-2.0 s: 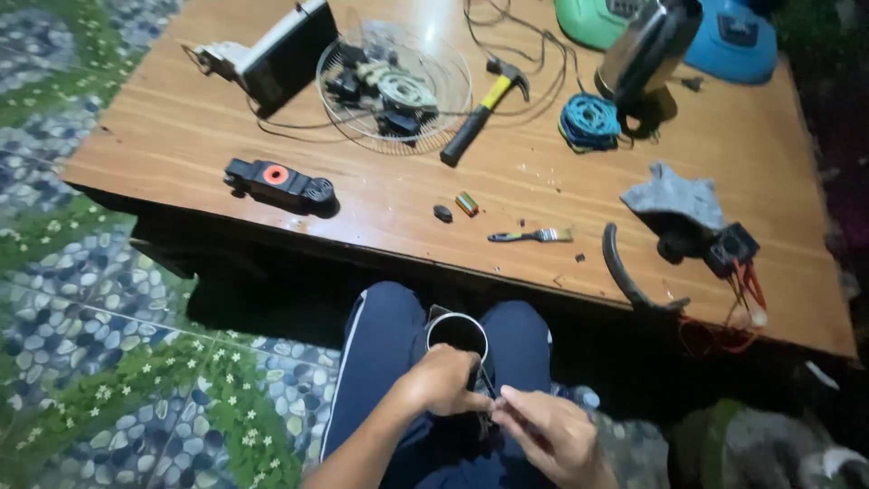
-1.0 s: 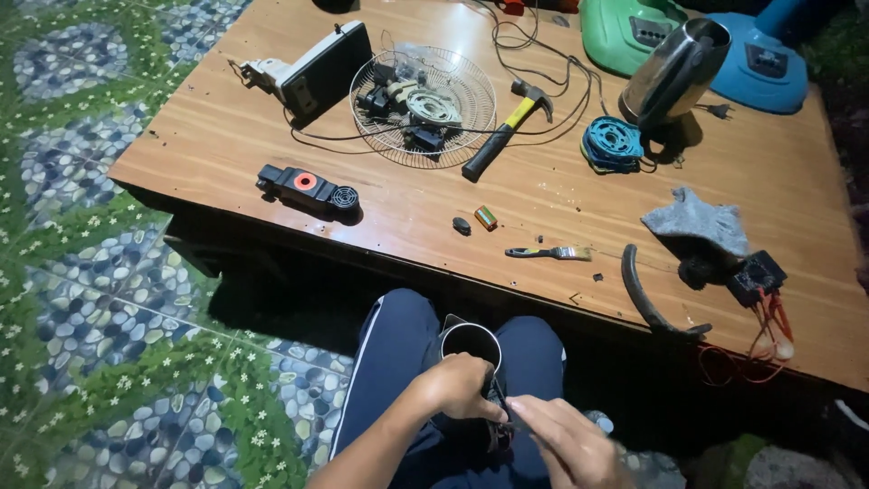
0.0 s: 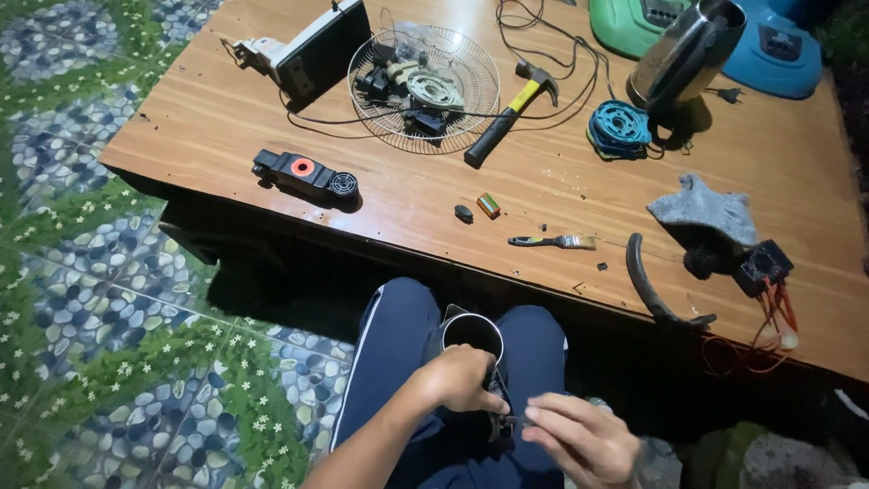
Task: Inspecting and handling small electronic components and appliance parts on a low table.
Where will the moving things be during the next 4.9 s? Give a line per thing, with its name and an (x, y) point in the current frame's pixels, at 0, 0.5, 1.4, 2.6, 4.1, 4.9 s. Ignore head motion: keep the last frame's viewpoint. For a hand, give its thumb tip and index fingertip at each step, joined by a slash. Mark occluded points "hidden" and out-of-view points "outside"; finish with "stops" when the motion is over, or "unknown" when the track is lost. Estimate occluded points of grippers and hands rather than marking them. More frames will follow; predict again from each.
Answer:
stainless steel kettle with black handle: (472, 353) (471, 352) (472, 351) (474, 351) (477, 322) (477, 319)
dark-handled screwdriver: (523, 421) (533, 427) (511, 410) (529, 414) (519, 376) (505, 372)
left hand: (500, 413)/(473, 387) (501, 414)/(475, 390) (497, 411)/(475, 388) (502, 412)/(480, 384) (501, 380)/(494, 342) (498, 380)/(491, 340)
right hand: (527, 437)/(533, 415) (525, 442)/(542, 419) (531, 441)/(514, 422) (527, 420)/(532, 403) (525, 389)/(514, 369) (507, 415)/(507, 377)

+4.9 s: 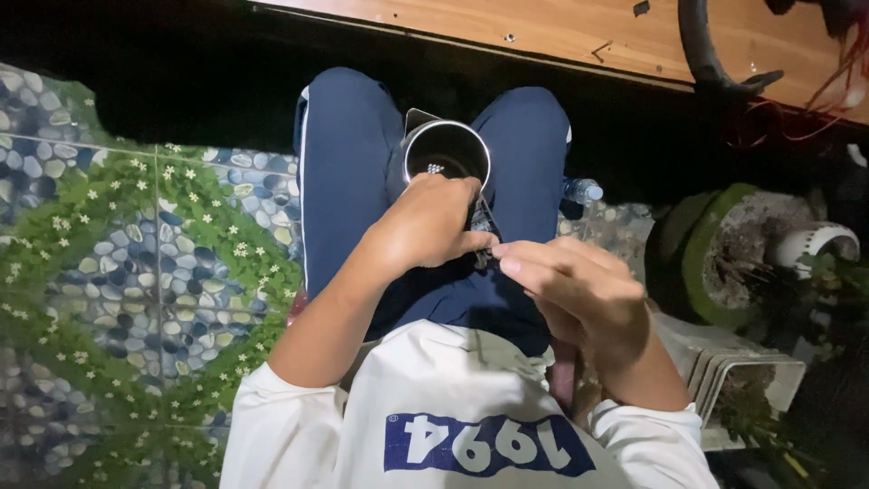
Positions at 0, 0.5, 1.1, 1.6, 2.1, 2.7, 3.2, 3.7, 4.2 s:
stainless steel kettle with black handle: (447, 168) (446, 169) (452, 176) (463, 170) (465, 160) (461, 160) (454, 165) (451, 171) (455, 161)
dark-handled screwdriver: (497, 254) (510, 261) (530, 247) (553, 243) (573, 251) (607, 196) (590, 7) (569, 4) (560, 153)
tiny grey switch component: outside outside outside outside outside outside outside outside (518, 142)
left hand: (483, 244)/(469, 193) (483, 242)/(469, 191) (502, 189)/(475, 209) (496, 186)/(478, 214) (489, 172)/(474, 213) (469, 158)/(467, 196) (460, 158)/(462, 193) (461, 161)/(461, 197) (450, 157)/(473, 185)
right hand: (506, 312)/(501, 259) (515, 285)/(521, 272) (584, 293)/(521, 261) (576, 279)/(551, 249) (554, 262)/(559, 228) (662, 176)/(642, 168) (567, 6)/outside outside (521, 161)/(513, 143)

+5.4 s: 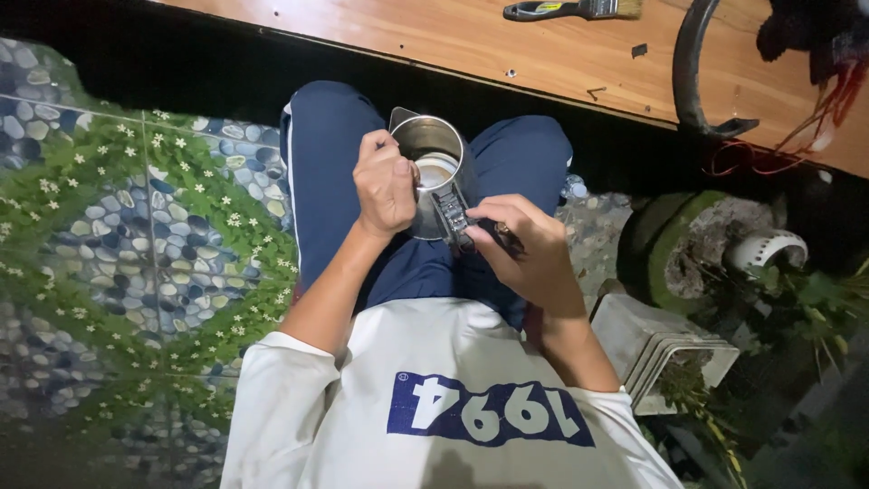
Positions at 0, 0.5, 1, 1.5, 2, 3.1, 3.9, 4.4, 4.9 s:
dark-handled screwdriver: (506, 236) (505, 235) (513, 237) (527, 221) (542, 216) (533, 233) (499, 235) (493, 227) (502, 227)
tiny grey switch component: (470, 221) (466, 231) (477, 223) (494, 211) (524, 203) (505, 228) (472, 219) (455, 213) (453, 219)
right hand: (468, 224)/(468, 207) (465, 232)/(473, 223) (482, 224)/(475, 215) (494, 211)/(487, 195) (517, 205)/(512, 190) (486, 231)/(494, 218) (462, 212)/(459, 207) stops

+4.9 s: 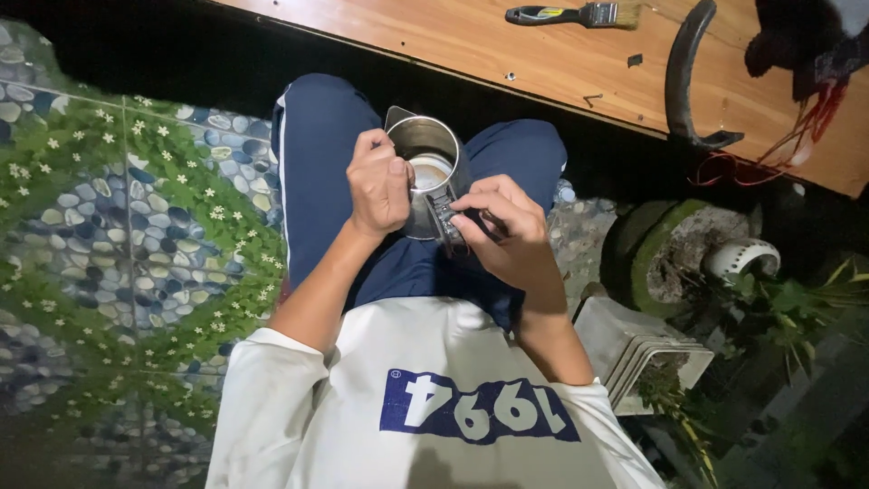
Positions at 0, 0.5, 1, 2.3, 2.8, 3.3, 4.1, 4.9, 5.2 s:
dark-handled screwdriver: (493, 225) (509, 239) (513, 247) (517, 239) (541, 225) (624, 202) (642, 86) (634, 76) (631, 69)
tiny grey switch component: (452, 212) (474, 226) (475, 227) (479, 224) (516, 197) (612, 177) (625, 62) (619, 51) (616, 48)
right hand: (459, 212)/(451, 205) (473, 227)/(472, 221) (482, 228)/(475, 222) (486, 227)/(480, 214) (524, 204)/(520, 188) (611, 180)/(617, 170) (620, 74)/(632, 57) (617, 67)/(629, 42) (612, 54)/(618, 43)

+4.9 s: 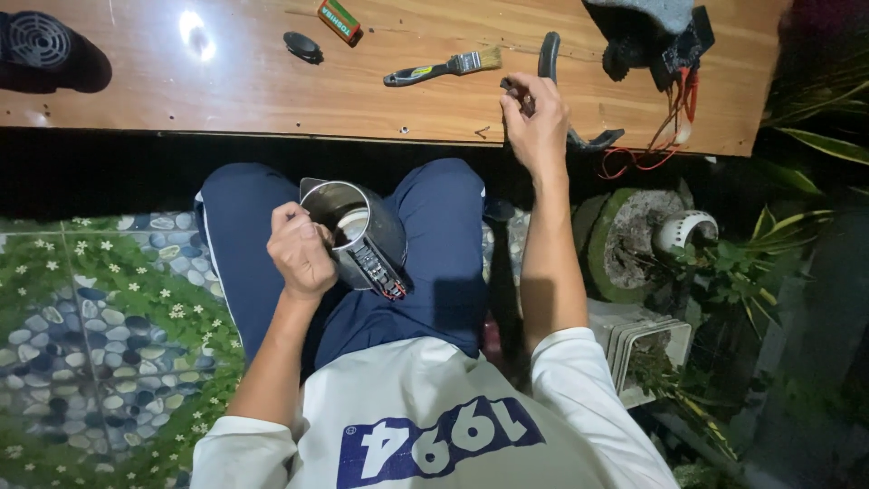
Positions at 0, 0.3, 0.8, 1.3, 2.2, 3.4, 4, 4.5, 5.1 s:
stainless steel kettle with black handle: (354, 232) (354, 233) (354, 232) (351, 233) (351, 232) (348, 228) (338, 228) stops
dark-handled screwdriver: (525, 105) (520, 100) (536, 116) (514, 159) (517, 125) (402, 101) (412, 275) (409, 289) (404, 287)
black oval plastic switch cap: (303, 48) (303, 48) (303, 48) (303, 48) (303, 48) (304, 56) (387, 267) (385, 269) (378, 268)
small flat black square piece: (505, 84) (506, 90) (508, 100) (501, 106) (490, 116) (482, 106) stops
left hand: (307, 223)/(335, 244) (309, 224)/(336, 242) (309, 223)/(336, 243) (307, 225)/(334, 244) (303, 223)/(332, 253) (324, 225)/(338, 238) (313, 223)/(332, 240) stops
right hand: (508, 100)/(512, 78) (500, 90)/(503, 80) (523, 97)/(522, 79) (526, 108)/(523, 83) (496, 110)/(492, 107) (304, 71)/(301, 40) (379, 279)/(378, 251) (372, 279)/(384, 255) (368, 274)/(378, 254)

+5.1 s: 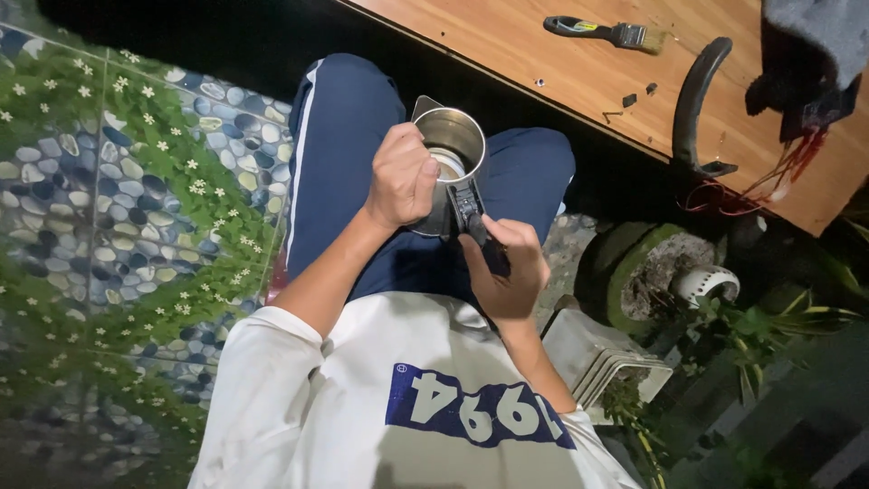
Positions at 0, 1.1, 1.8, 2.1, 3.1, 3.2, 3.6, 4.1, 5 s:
dark-handled screwdriver: (498, 258) (508, 245) (495, 249) (485, 245) (502, 243) (504, 243) (505, 247) (511, 239) (512, 248)
black oval plastic switch cap: (477, 228) (478, 219) (470, 221) (464, 216) (471, 219) (469, 219) (471, 226) (490, 221) (498, 222)
right hand: (463, 231)/(483, 213) (483, 228)/(488, 210) (464, 225)/(480, 211) (460, 217)/(468, 198) (467, 227)/(480, 210) (467, 226)/(479, 209) (471, 228)/(482, 210) (493, 229)/(491, 210) (511, 227)/(504, 201)

